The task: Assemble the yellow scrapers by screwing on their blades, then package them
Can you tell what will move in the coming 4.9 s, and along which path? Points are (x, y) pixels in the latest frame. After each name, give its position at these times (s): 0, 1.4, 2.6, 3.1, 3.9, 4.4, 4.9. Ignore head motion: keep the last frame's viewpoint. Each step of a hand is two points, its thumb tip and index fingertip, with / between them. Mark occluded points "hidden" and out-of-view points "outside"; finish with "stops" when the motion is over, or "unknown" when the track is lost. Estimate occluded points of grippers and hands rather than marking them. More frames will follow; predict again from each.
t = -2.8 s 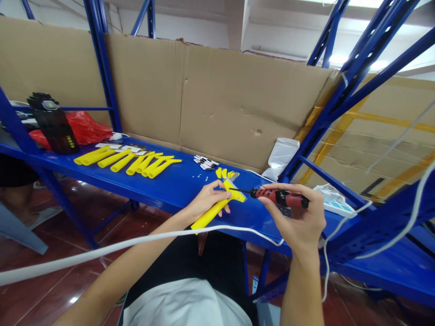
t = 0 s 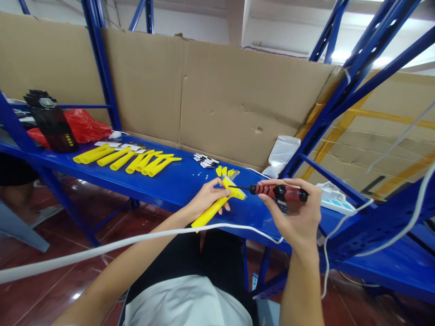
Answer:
red and black screwdriver: (274, 191) (274, 190) (265, 193) (251, 191) (283, 182) (288, 185) (286, 184)
yellow scraper with blade: (217, 206) (217, 206) (214, 202) (213, 192) (236, 189) (229, 176) (224, 173)
left hand: (235, 191)/(225, 188) (236, 191)/(225, 188) (234, 191)/(221, 185) (227, 180)/(215, 172) (243, 203)/(235, 192) (229, 181)/(230, 183) (225, 177)/(229, 180)
right hand: (258, 196)/(284, 182) (259, 198)/(285, 180) (249, 195)/(269, 187) (241, 194)/(249, 200) (259, 178)/(263, 186) (270, 176)/(265, 179) (266, 177)/(264, 181)

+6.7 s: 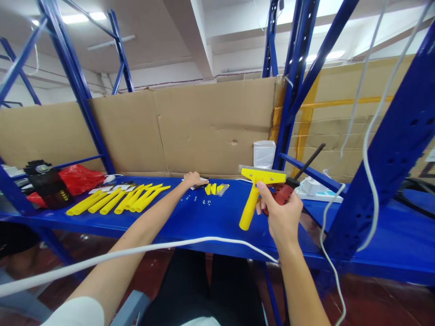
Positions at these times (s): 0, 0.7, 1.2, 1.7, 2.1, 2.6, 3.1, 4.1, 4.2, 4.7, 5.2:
red and black screwdriver: (290, 186) (304, 198) (271, 202) (245, 205) (236, 209) (244, 198) (230, 200) (248, 197) (246, 197) (249, 199) (236, 200)
yellow scraper with blade: (254, 196) (262, 197) (236, 201) (225, 199) (223, 195) (203, 202) (197, 197) (206, 201) (206, 201) (192, 198) (175, 217)
black and white packaging card: (197, 185) (212, 208) (206, 217) (202, 211) (203, 207) (196, 198) (189, 192) (205, 185) (205, 186) (191, 189) (155, 192)
left hand: (212, 181)/(198, 175) (225, 233)/(205, 189) (227, 246)/(199, 202) (227, 244)/(204, 191) (227, 240)/(210, 184) (217, 226)/(199, 178) (213, 215)/(193, 177) (208, 208)/(199, 182) (207, 208)/(201, 183) (200, 199)/(200, 189) (180, 187)/(180, 213)
right hand: (256, 183)/(266, 187) (277, 184)/(281, 195) (246, 188)/(251, 196) (226, 190)/(232, 198) (224, 192)/(229, 194) (226, 191)/(230, 193) (207, 208)/(218, 207) (227, 192)/(236, 198) (225, 193)/(235, 199) (230, 189)/(234, 196) (217, 195)/(223, 202)

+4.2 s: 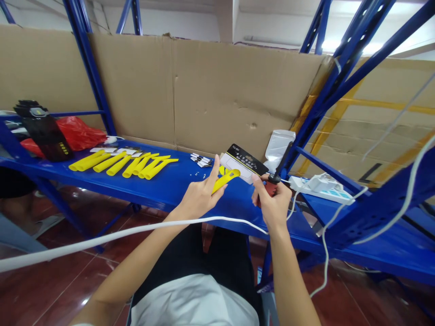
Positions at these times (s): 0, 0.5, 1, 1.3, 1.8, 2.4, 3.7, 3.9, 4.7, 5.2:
red and black screwdriver: (273, 183) (277, 185) (262, 183) (253, 184) (259, 183) (280, 180) (291, 178) (294, 177) (299, 177) (293, 178)
yellow scraper with blade: (226, 179) (211, 175) (199, 190) (204, 193) (223, 184) (197, 180) hidden (85, 159) stops
black and white packaging card: (243, 164) (225, 165) (207, 160) (215, 168) (237, 174) (203, 153) hidden hidden (105, 147) (105, 147)
yellow T-shaped scraper handle: (158, 168) (158, 168) (158, 168) (158, 168) (158, 168) (158, 168) (158, 168) (158, 168) (165, 159) (200, 171)
left hand: (225, 186)/(223, 161) (221, 177)/(218, 167) (210, 161)/(202, 187) (219, 167)/(209, 193) (233, 194)/(225, 177) (211, 161)/(212, 166) unknown
right hand: (251, 175)/(257, 182) (260, 172)/(258, 179) (244, 176)/(244, 184) (234, 182)/(235, 180) (242, 177)/(245, 190) (262, 174)/(257, 177) (272, 170)/(274, 179) (277, 167)/(277, 176) (283, 168)/(281, 176) (276, 170)/(275, 178)

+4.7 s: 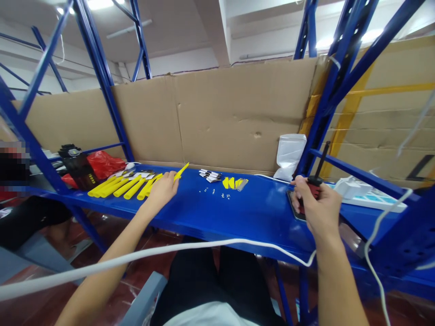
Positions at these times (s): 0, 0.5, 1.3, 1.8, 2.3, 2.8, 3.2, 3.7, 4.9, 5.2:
red and black screwdriver: (313, 186) (307, 186) (305, 187) (319, 188) (312, 189) (290, 188) (290, 190) (285, 192) (300, 192) (317, 195)
yellow T-shaped scraper handle: (173, 179) (200, 190) (274, 193) (303, 196) (295, 198) (286, 209) (286, 212) (283, 215) (288, 215) (291, 210)
thin metal blade: hidden hidden hidden hidden (242, 182) (253, 162) (263, 162) (273, 178) (283, 180) (289, 176)
left hand: (178, 179)/(177, 176) (204, 185)/(206, 183) (283, 191)/(272, 188) (255, 183)/(251, 180) (246, 185)/(241, 187) (251, 164)/(250, 166) (261, 165)/(258, 166) (272, 179)/(269, 181) (280, 185)/(274, 184) (258, 158)/(260, 169)
right hand: (291, 177)/(293, 185) (285, 180)/(287, 188) (282, 180)/(284, 186) (299, 178)/(301, 186) (293, 180)/(294, 187) (274, 186)/(277, 196) (269, 185)/(275, 198) (264, 189)/(273, 204) (275, 181)/(278, 197) (291, 177)/(288, 195)

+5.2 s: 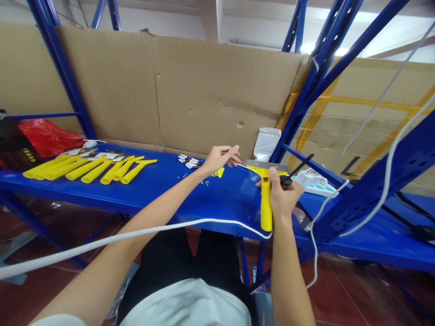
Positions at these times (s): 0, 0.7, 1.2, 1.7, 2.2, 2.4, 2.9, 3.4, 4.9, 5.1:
red and black screwdriver: (286, 182) (294, 183) (292, 182) (280, 178) (276, 179) (274, 178) (273, 177) (271, 178) (278, 179) (280, 180)
small yellow clamp plate: hidden (222, 171) (226, 163) (243, 150) (257, 167) (257, 167) (256, 167) (257, 170) (262, 171) (264, 169)
left hand: (240, 146)/(240, 158) (218, 178)/(223, 172) (222, 162)/(226, 162) (239, 152)/(237, 147) (254, 168)/(251, 164) (253, 168)/(251, 165) (251, 167)/(253, 164) (252, 172)/(254, 166) (255, 162)/(258, 162) (255, 162)/(250, 167)
right hand: (268, 165)/(262, 183) (278, 166)/(267, 181) (276, 166)/(267, 182) (262, 165)/(261, 182) (260, 169)/(258, 182) (257, 168)/(256, 182) (256, 168)/(256, 179) (252, 169)/(252, 180) (256, 172)/(256, 182) (261, 171)/(259, 183)

